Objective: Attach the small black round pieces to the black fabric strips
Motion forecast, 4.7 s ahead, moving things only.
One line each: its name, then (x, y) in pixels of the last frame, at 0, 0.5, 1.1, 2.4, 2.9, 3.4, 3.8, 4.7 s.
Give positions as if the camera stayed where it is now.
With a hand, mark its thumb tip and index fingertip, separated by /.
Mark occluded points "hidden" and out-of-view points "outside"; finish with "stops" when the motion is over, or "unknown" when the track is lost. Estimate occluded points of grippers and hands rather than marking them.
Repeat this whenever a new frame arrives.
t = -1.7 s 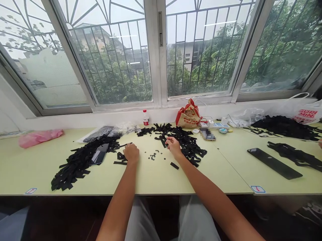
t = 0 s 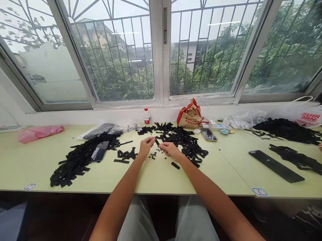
black fabric strip: (157, 143) (157, 141) (161, 144) (163, 143) (161, 145) stops
left hand: (156, 139)/(156, 140) (154, 138)/(154, 142) (158, 146)/(158, 149) (160, 145)/(161, 146) (160, 142)/(159, 145) stops
right hand: (159, 146)/(160, 149) (161, 143)/(162, 146) (166, 139)/(167, 142) (163, 142)/(163, 141) (161, 143)/(160, 141) (161, 143)/(161, 144) stops

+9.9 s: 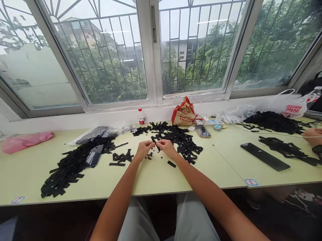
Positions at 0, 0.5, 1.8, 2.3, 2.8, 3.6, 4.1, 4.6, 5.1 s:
black fabric strip: (156, 146) (156, 146) hidden hidden hidden hidden hidden (135, 150) (135, 150)
black fabric strip: hidden hidden hidden (165, 141) (161, 142) (159, 140) (150, 141) (157, 142) (159, 142)
left hand: (155, 143)/(155, 147) (154, 143)/(154, 148) (146, 145)/(144, 143) (137, 149)/(139, 147) (135, 149)/(140, 146) (136, 141)/(139, 139) (149, 139)/(149, 137) (152, 146)/(152, 147) (152, 150)/(151, 153)
right hand: (157, 143)/(157, 146) (156, 144)/(157, 147) (167, 136)/(168, 135) (167, 136)/(167, 138) (163, 138)/(163, 140) (159, 142)/(158, 145) (154, 144)/(153, 144) (158, 142)/(159, 139) (160, 141)/(160, 140)

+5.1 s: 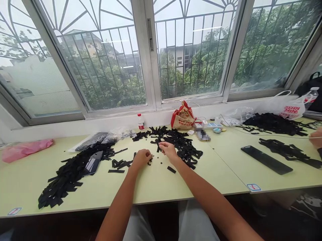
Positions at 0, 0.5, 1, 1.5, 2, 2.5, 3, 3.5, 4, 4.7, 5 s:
black fabric strip: (158, 147) (157, 147) (158, 148) (156, 152) stops
right hand: (160, 146)/(159, 145) (158, 148)/(157, 146) (157, 147)/(158, 148) (155, 150)/(155, 151) (155, 151)/(156, 151) (155, 151)/(156, 150) (155, 151)/(156, 151) (156, 151)/(155, 151) (155, 152)/(154, 151) (158, 148)/(159, 148) (155, 150)/(156, 150)

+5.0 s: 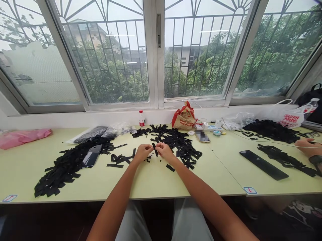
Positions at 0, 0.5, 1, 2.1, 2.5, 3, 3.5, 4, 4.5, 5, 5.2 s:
left hand: (155, 147)/(153, 152) (153, 149)/(151, 153) (152, 148)/(151, 152) (154, 156)/(155, 155) (155, 156)/(153, 156) (153, 153)/(153, 156) (153, 154)/(154, 155) (155, 149)/(154, 151) stops

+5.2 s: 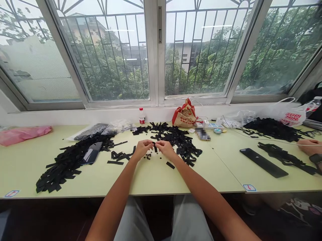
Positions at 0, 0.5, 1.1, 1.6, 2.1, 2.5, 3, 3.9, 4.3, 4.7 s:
left hand: (154, 144)/(154, 144) (153, 143)/(153, 145) (154, 143)/(153, 147) (154, 143)/(153, 147) (153, 142)/(151, 147) (153, 143)/(153, 148) (153, 144)/(154, 149) (151, 154)/(153, 154) (151, 151)/(153, 152) (151, 150)/(153, 150)

